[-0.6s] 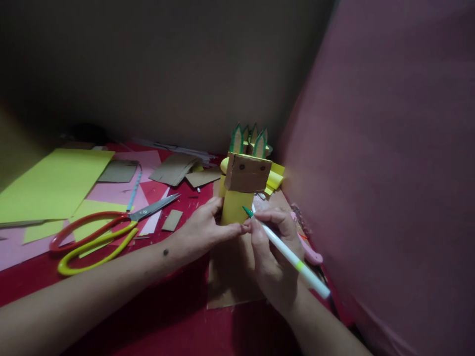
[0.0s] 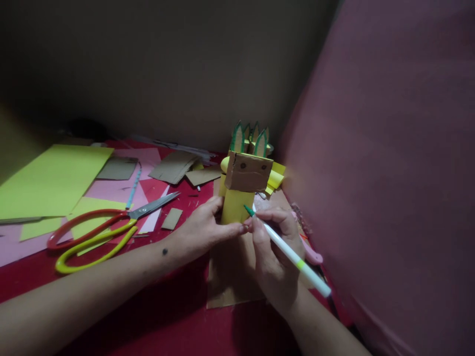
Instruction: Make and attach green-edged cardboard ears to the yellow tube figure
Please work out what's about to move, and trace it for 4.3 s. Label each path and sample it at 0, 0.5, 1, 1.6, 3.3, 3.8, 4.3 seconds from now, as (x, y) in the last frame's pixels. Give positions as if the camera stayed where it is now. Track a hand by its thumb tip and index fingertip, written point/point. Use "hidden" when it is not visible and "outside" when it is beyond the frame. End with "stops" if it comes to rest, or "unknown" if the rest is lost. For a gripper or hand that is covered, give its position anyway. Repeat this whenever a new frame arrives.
white marker with green tip: (288, 251) (285, 247) (282, 249) (278, 249) (283, 258) (288, 258) (299, 245)
left hand: (250, 224)/(242, 211) (250, 223)/(236, 213) (248, 228)/(239, 214) (249, 232)/(239, 214) (244, 234)/(240, 217) (242, 234)/(239, 217) unknown
right hand: (253, 222)/(254, 221) (252, 220)/(252, 217) (250, 221)/(251, 216) (250, 220)/(249, 216) (248, 230)/(246, 236) (249, 233)/(247, 240) (261, 219)/(263, 220)

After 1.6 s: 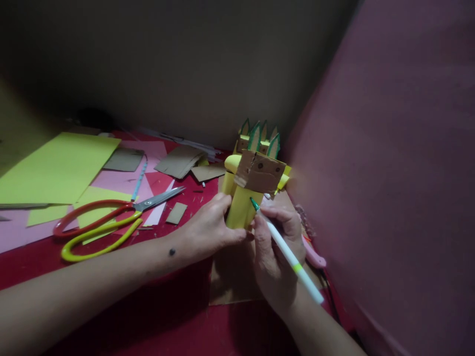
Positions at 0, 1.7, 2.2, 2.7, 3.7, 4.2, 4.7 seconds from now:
white marker with green tip: (287, 251) (292, 260) (297, 260) (308, 248) (301, 245) (303, 243) (304, 240)
right hand: (258, 220)/(259, 215) (255, 229)/(255, 236) (257, 233)/(256, 239) (269, 220)/(271, 221) (264, 216)/(269, 215) (269, 212)/(274, 212) (271, 210)/(274, 212)

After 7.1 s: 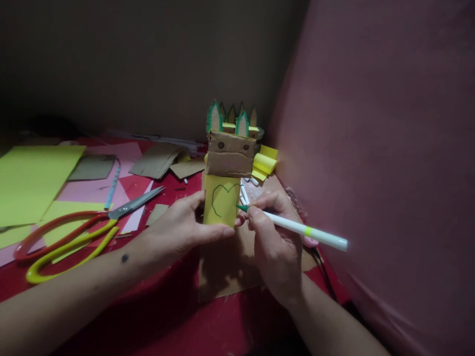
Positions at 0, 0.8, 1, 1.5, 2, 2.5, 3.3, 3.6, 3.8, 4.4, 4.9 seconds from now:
white marker with green tip: (292, 226) (293, 232) (292, 234) (291, 238) (288, 241) (289, 243) (288, 243) (296, 233) (294, 233) (291, 237) (287, 242)
right hand: (247, 209)/(251, 217) (247, 217)/(249, 221) (245, 218)/(248, 226) (243, 222)/(245, 229) (240, 224)/(241, 232) (238, 224)/(240, 231) (240, 226)/(241, 236) (247, 218)/(250, 226) (247, 217)/(251, 226) (244, 220)/(246, 228) (239, 225)/(242, 235)

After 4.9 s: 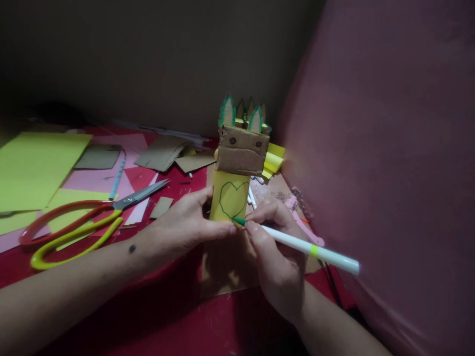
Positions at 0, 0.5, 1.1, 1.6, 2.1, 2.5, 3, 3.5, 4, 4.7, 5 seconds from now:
yellow tube figure with cardboard head and green-edged ears: (236, 173) (233, 173) (220, 175) (223, 178) stops
white marker with green tip: (297, 243) (316, 241) (298, 229) (293, 226) (292, 226) (294, 230) (293, 229) (295, 231) stops
left hand: (246, 230)/(240, 203) (245, 231)/(244, 198) (240, 222)/(239, 200) (244, 228)/(238, 198) (246, 228)/(237, 199) (242, 230)/(237, 199) (241, 230)/(237, 201) (243, 230)/(238, 200) stops
right hand: (247, 222)/(250, 233) (266, 210)/(269, 211) (254, 207)/(260, 206) (251, 203)/(257, 206) (251, 203)/(256, 205) (253, 206)/(257, 210) (250, 204)/(256, 206) (252, 206)/(256, 209) (252, 206)/(256, 211) (253, 207)/(256, 211) (254, 209)/(255, 216)

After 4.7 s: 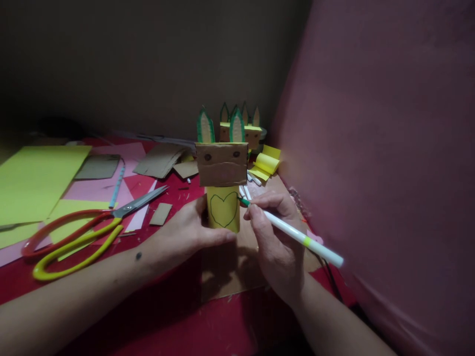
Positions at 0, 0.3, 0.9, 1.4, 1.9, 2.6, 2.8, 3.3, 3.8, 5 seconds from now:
yellow tube figure with cardboard head and green-edged ears: (223, 183) (222, 183) (222, 183) (222, 183) (221, 183) (222, 182) (222, 183) (222, 182) (205, 174) (152, 204)
white marker with green tip: (291, 231) (291, 231) (292, 231) (292, 231) (292, 231) (290, 229) (290, 229) (294, 231) (270, 230) (231, 213)
left hand: (241, 235)/(236, 202) (242, 235)/(235, 202) (242, 235)/(236, 201) (241, 234)/(236, 203) (242, 234)/(236, 202) (242, 233)/(237, 203) (243, 232)/(236, 203) (244, 232)/(237, 202) (243, 220)/(241, 198) (210, 290)/(205, 287)
right hand: (249, 208)/(252, 212) (250, 210)/(251, 218) (249, 210)/(252, 215) (248, 208)/(253, 213) (249, 210)/(251, 215) (246, 207)/(251, 209) (247, 207)/(251, 211) (250, 210)/(253, 217) (226, 216)/(236, 198) (194, 210)/(204, 197)

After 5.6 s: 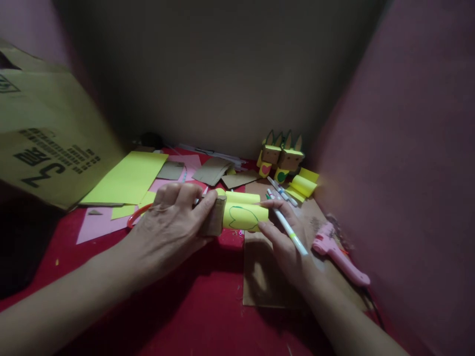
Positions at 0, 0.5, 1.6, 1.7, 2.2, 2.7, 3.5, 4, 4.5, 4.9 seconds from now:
yellow tube figure with cardboard head and green-edged ears: (226, 211) (228, 218) stops
white marker with green tip: (287, 225) (300, 257) (286, 257) (287, 257) (294, 257) (300, 256) (293, 256) (298, 253) (297, 252) (304, 255)
left hand: (205, 224)/(220, 193) (207, 225)/(215, 209) (206, 233)/(216, 213) (204, 234)/(217, 215) (205, 233)/(214, 214) (201, 233)/(216, 212) (204, 234)/(217, 213) (202, 236)/(214, 214) (205, 237)/(215, 211) (202, 242)/(215, 214)
right hand: (256, 221)/(260, 209) (267, 234)/(264, 225) (257, 239)/(255, 244) (259, 238)/(256, 243) (263, 238)/(261, 243) (267, 238)/(267, 244) (261, 237)/(260, 241) (267, 240)/(265, 243) (264, 237)/(265, 241) (269, 240)/(268, 243)

